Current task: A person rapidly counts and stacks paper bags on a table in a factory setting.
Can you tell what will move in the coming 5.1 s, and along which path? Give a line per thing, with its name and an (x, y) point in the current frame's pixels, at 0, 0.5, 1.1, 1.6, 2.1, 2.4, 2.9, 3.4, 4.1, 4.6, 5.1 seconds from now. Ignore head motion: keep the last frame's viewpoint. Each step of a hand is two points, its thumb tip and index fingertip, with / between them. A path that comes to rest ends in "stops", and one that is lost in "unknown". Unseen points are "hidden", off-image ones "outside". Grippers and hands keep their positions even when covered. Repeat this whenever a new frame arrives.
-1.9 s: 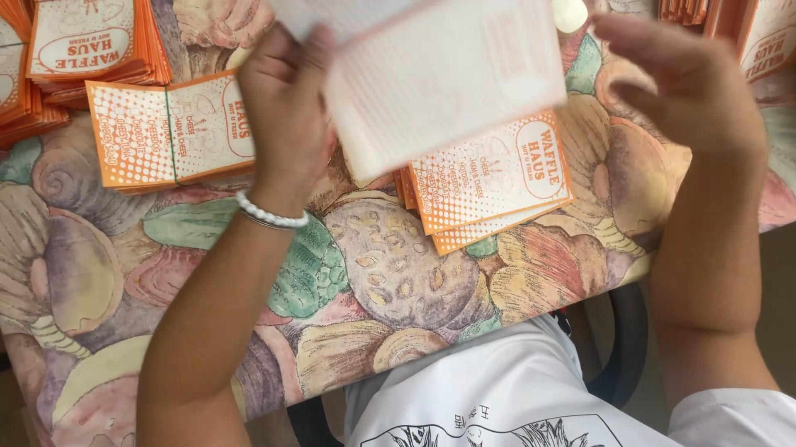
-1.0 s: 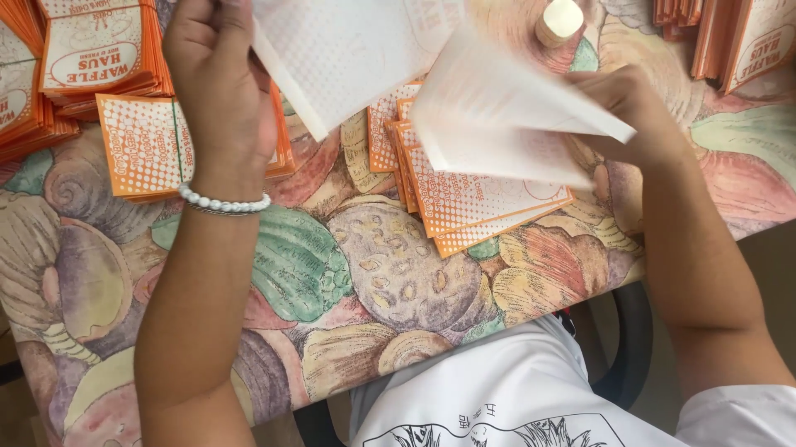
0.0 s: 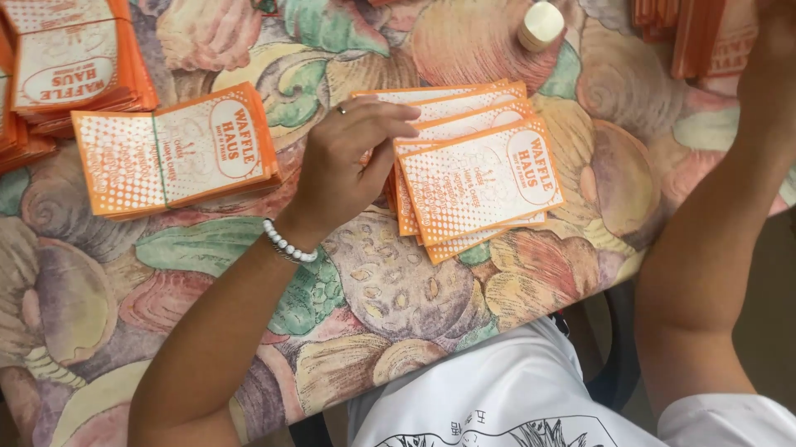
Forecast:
folded Waffle Haus paper bag: hidden (490, 135) (491, 115) (342, 45) (482, 116) (489, 111) (396, 65) (472, 189) (490, 251) stops
folded Waffle Haus paper bag: hidden hidden hidden (493, 167) (485, 215) hidden hidden hidden hidden hidden hidden
folded Waffle Haus paper bag: hidden hidden hidden hidden hidden hidden hidden hidden hidden (484, 134) (481, 117)
left hand: (394, 132)/(417, 135) (446, 149)/(452, 133) (407, 115)/(408, 122) (258, 38)/(262, 29) (401, 107)/(404, 116) (389, 102)/(393, 93) (278, 38)/(269, 17) (404, 160)/(432, 165) (418, 128)/(426, 99) (419, 140)/(430, 128) (402, 118)/(407, 103)
right hand: (759, 7)/(749, 46) (509, 181)/(526, 112) (543, 102)/(553, 72) (539, 125)/(522, 121) (542, 90)/(564, 57) (561, 82)/(577, 37) (533, 130)/(499, 136) (696, 32)/(743, 49) outside/(722, 44) (513, 154)/(532, 71) (538, 100)/(546, 61)

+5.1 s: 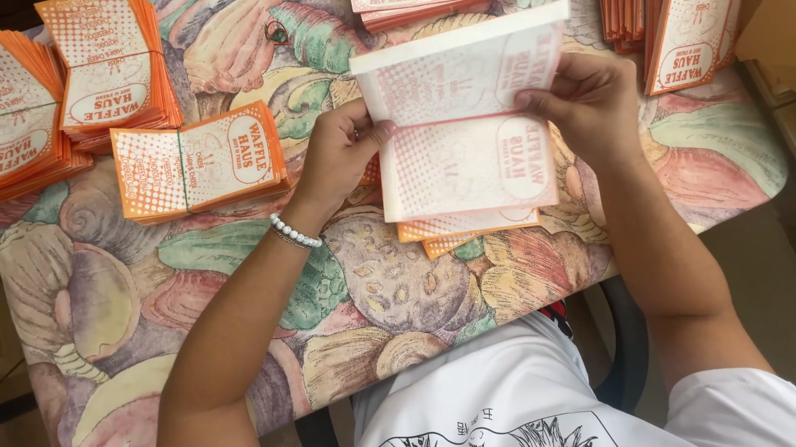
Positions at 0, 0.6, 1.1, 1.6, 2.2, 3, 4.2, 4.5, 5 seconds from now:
stack of orange and white Waffle Haus paper bags: (463, 226) (463, 226) (463, 226) (463, 226) (463, 226) (463, 226) (441, 142) (434, 142) (424, 132)
folded Waffle Haus paper bag: (465, 119) (463, 113) (352, 76) (477, 198) hidden hidden hidden hidden hidden
folded Waffle Haus paper bag: hidden hidden (547, 75) (530, 102) (508, 137) (499, 190) hidden hidden hidden
left hand: (394, 123)/(399, 110) (381, 115)/(387, 108) (297, 66)/(295, 79) (416, 171)/(428, 175) (399, 135)/(397, 117) (400, 176)/(428, 173) (437, 242)/(465, 222) (454, 214)/(433, 166) (410, 168)/(400, 140)
right hand: (515, 101)/(519, 68) (519, 102)/(524, 72) (604, 62)/(612, 71) (746, 17)/(729, 7) (578, 124)/(563, 98) (562, 171)/(521, 175) (428, 154)/(432, 111) (456, 158)/(470, 130) (452, 167)/(465, 69)

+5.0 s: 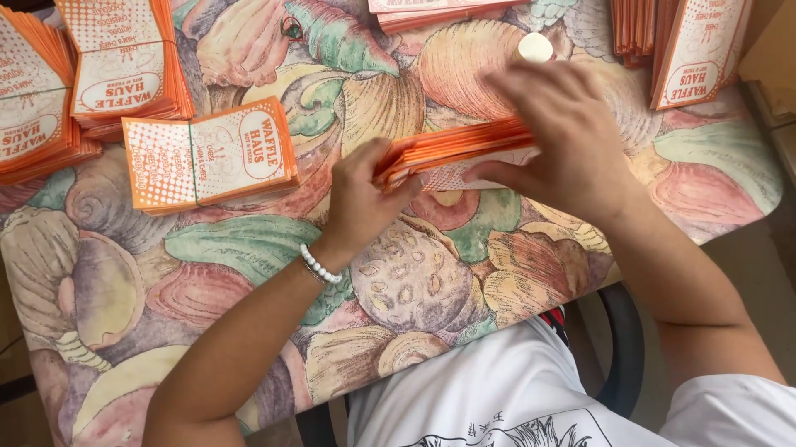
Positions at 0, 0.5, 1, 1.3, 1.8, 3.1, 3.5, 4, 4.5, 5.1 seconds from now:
stack of orange and white Waffle Haus paper bags: (466, 151) (485, 159) (482, 155) (481, 152) (475, 148) (479, 140) (480, 154) (459, 150) (458, 146) (464, 140)
left hand: (424, 173)/(415, 145) (449, 193)/(403, 125) (447, 200)/(420, 142) (448, 197)/(419, 138) (454, 208)/(411, 138) (446, 188)/(416, 151) (436, 182)/(422, 163) (460, 214)/(406, 75) (446, 218)/(440, 105) (437, 208)/(428, 116)
right hand: (467, 175)/(487, 81) (514, 180)/(522, 105) (511, 166)/(520, 87) (541, 173)/(561, 62) (452, 226)/(427, 133) (437, 188)/(411, 118) (441, 182)/(420, 131) (425, 124)/(405, 102) (501, 197)/(442, 66) (506, 173)/(477, 45)

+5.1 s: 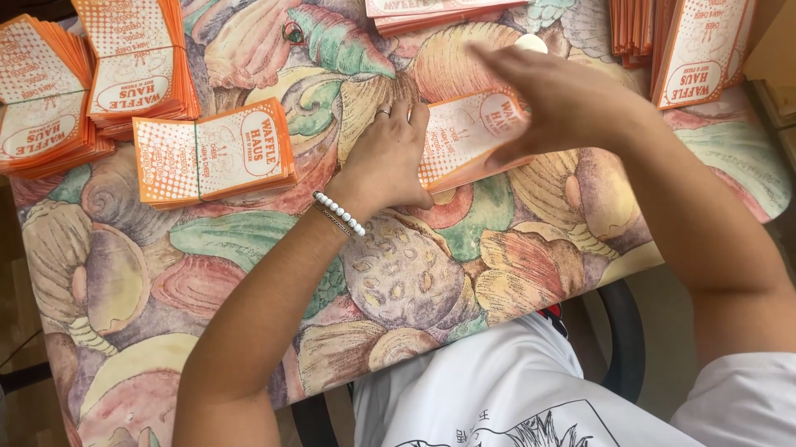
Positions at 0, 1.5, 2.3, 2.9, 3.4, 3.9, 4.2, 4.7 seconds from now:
left hand: (430, 209)/(421, 120) (435, 207)/(432, 111) (437, 206)/(430, 125) (428, 153)/(414, 106) (435, 174)/(405, 113) (445, 183)/(408, 116) (446, 186)/(407, 119) (428, 212)/(409, 121)
right hand: (494, 175)/(464, 50) (522, 171)/(532, 65) (433, 155)/(427, 106) (429, 161)/(425, 108) (437, 167)/(432, 106) (499, 171)/(473, 112) (517, 166)/(499, 106) (512, 169)/(487, 115)

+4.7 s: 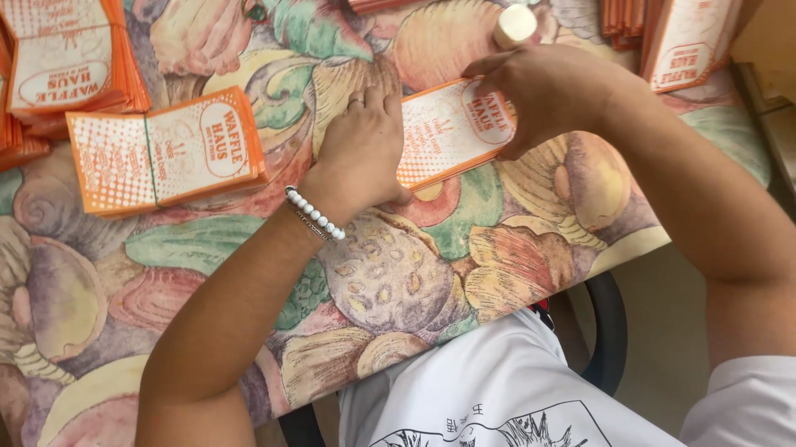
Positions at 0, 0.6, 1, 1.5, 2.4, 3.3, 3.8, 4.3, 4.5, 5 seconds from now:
stack of orange and white Waffle Haus paper bags: (438, 137) (445, 134) (444, 131) (427, 90) (411, 79) (405, 62) (420, 95) (433, 102) (429, 104) (418, 109)
left hand: (413, 206)/(390, 109) (414, 204)/(404, 85) (426, 183)/(400, 41) (374, 105)/(372, 94) (373, 104)/(357, 99) (364, 103)/(342, 96) (426, 171)/(385, 26) (419, 167)/(396, 71) (419, 168)/(391, 91) (398, 179)/(387, 122)
right hand: (501, 160)/(473, 100) (448, 134)/(442, 78) (448, 94)/(465, 99) (455, 90)/outside (470, 96)/(464, 89) (479, 80)/(475, 66) (491, 106)/(493, 98) (504, 111)/(518, 52) (481, 136)/(468, 107) (465, 140)/(458, 137)

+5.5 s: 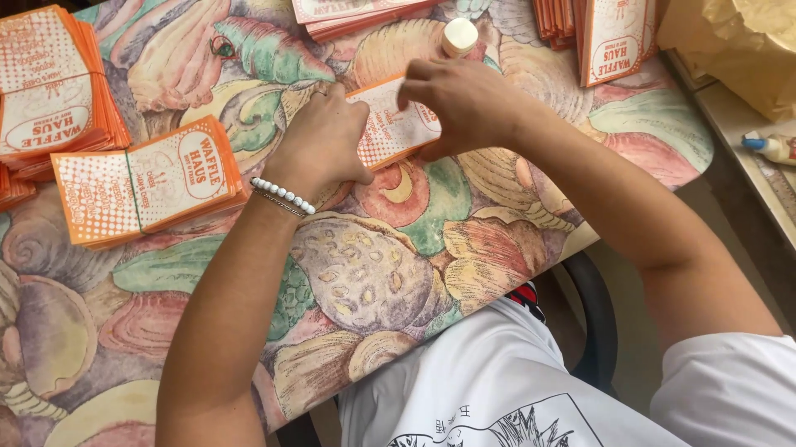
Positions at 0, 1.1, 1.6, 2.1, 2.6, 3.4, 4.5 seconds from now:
left hand: (371, 185)/(353, 136) (380, 183)/(354, 120) (378, 181)/(357, 115) (376, 182)/(356, 123) (376, 181)/(358, 117) (381, 182)/(361, 111) (394, 145)/(355, 92)
right hand: (420, 164)/(403, 115) (474, 127)/(451, 99) (475, 132)/(453, 80) (460, 149)/(434, 67) (442, 155)/(371, 67) (379, 136)/(363, 87) (423, 148)/(401, 75)

